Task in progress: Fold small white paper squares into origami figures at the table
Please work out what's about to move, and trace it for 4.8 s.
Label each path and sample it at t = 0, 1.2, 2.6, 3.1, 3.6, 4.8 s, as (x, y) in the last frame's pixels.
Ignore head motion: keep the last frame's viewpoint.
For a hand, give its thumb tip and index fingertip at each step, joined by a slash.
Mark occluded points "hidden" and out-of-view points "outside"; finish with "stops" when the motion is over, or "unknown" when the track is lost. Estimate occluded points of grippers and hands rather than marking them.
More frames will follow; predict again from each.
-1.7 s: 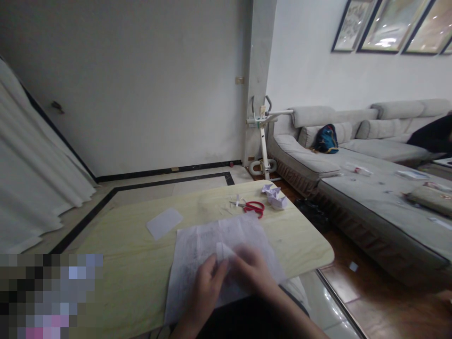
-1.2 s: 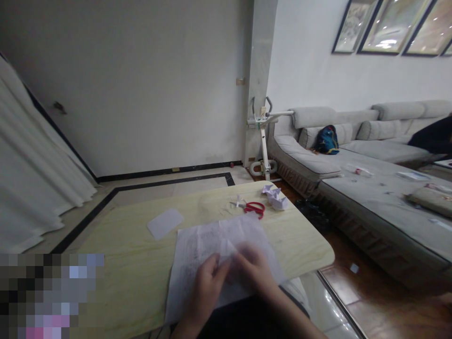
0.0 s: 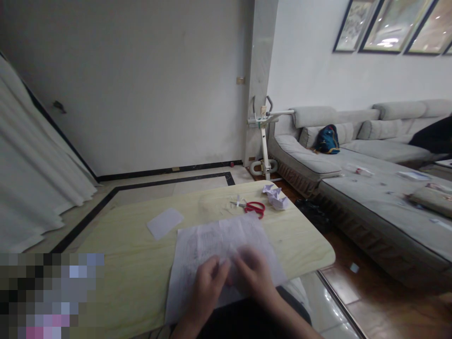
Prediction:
left hand: (229, 261)/(228, 275) (224, 257)/(222, 260) (233, 264)/(232, 263) (229, 265)/(228, 260) (230, 261)/(229, 260) (229, 264)/(224, 259)
right hand: (233, 255)/(236, 263) (232, 259)/(233, 255) (235, 255)/(238, 262) stops

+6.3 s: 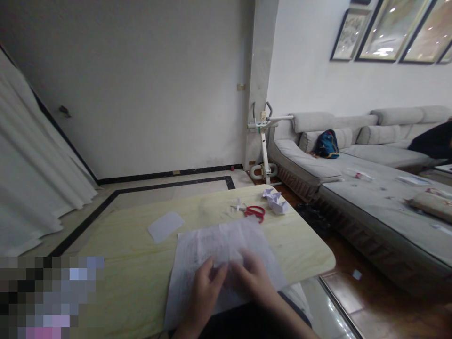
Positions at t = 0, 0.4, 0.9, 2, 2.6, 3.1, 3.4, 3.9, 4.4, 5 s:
small folded white paper: (227, 261) (226, 259) (226, 260) (228, 264) (230, 260) (229, 261) (229, 260) (230, 260) (231, 262) (230, 270)
right hand: (231, 261)/(228, 263) (232, 259)/(236, 268) (232, 266)/(233, 261) (233, 262)/(232, 255) (228, 267)/(230, 253) (231, 266)/(229, 263) (230, 265)/(231, 264) (232, 262)/(229, 262) (227, 266)/(227, 269) (230, 265)/(230, 271)

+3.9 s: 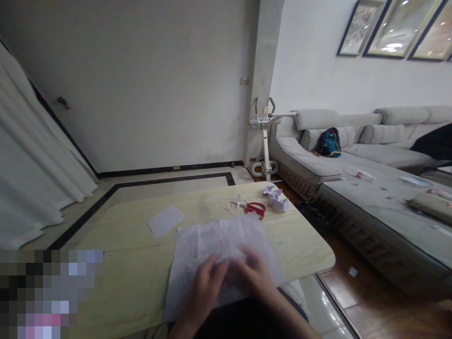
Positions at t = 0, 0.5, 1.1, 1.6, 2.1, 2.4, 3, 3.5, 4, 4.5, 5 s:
small folded white paper: (230, 256) (232, 258) (231, 266) (234, 261) (231, 261) (230, 260) (231, 258) (231, 257) (233, 258) stops
left hand: (224, 263)/(221, 256) (225, 256)/(226, 255) (226, 260)/(228, 262) (231, 266)/(232, 267) (231, 262)/(232, 266) (227, 262)/(228, 265) (232, 269)/(228, 261) (231, 263)/(232, 264) (229, 260)/(229, 271) (231, 261)/(227, 274) (226, 260)/(228, 272)
right hand: (233, 258)/(230, 258) (228, 262)/(228, 265) (231, 261)/(231, 267) (230, 261)/(233, 268) (236, 258)/(237, 272) (234, 260)/(232, 269) (231, 259)/(235, 263) (232, 257)/(235, 264) (233, 256)/(234, 262) (233, 254)/(237, 263) (237, 251)/(241, 267)

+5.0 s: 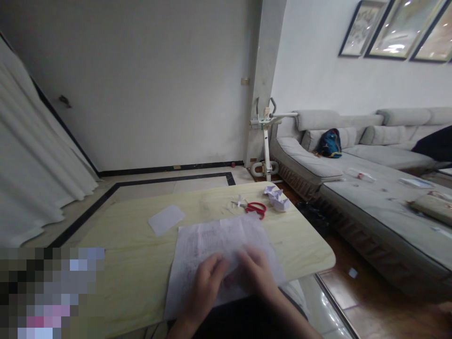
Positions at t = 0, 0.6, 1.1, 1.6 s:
left hand: (226, 259)/(228, 271) (231, 261)/(222, 275) (227, 258)/(225, 265) (225, 256)/(226, 261)
right hand: (237, 250)/(241, 265) (237, 251)/(245, 267) (233, 253)/(237, 265) (233, 255)/(233, 257)

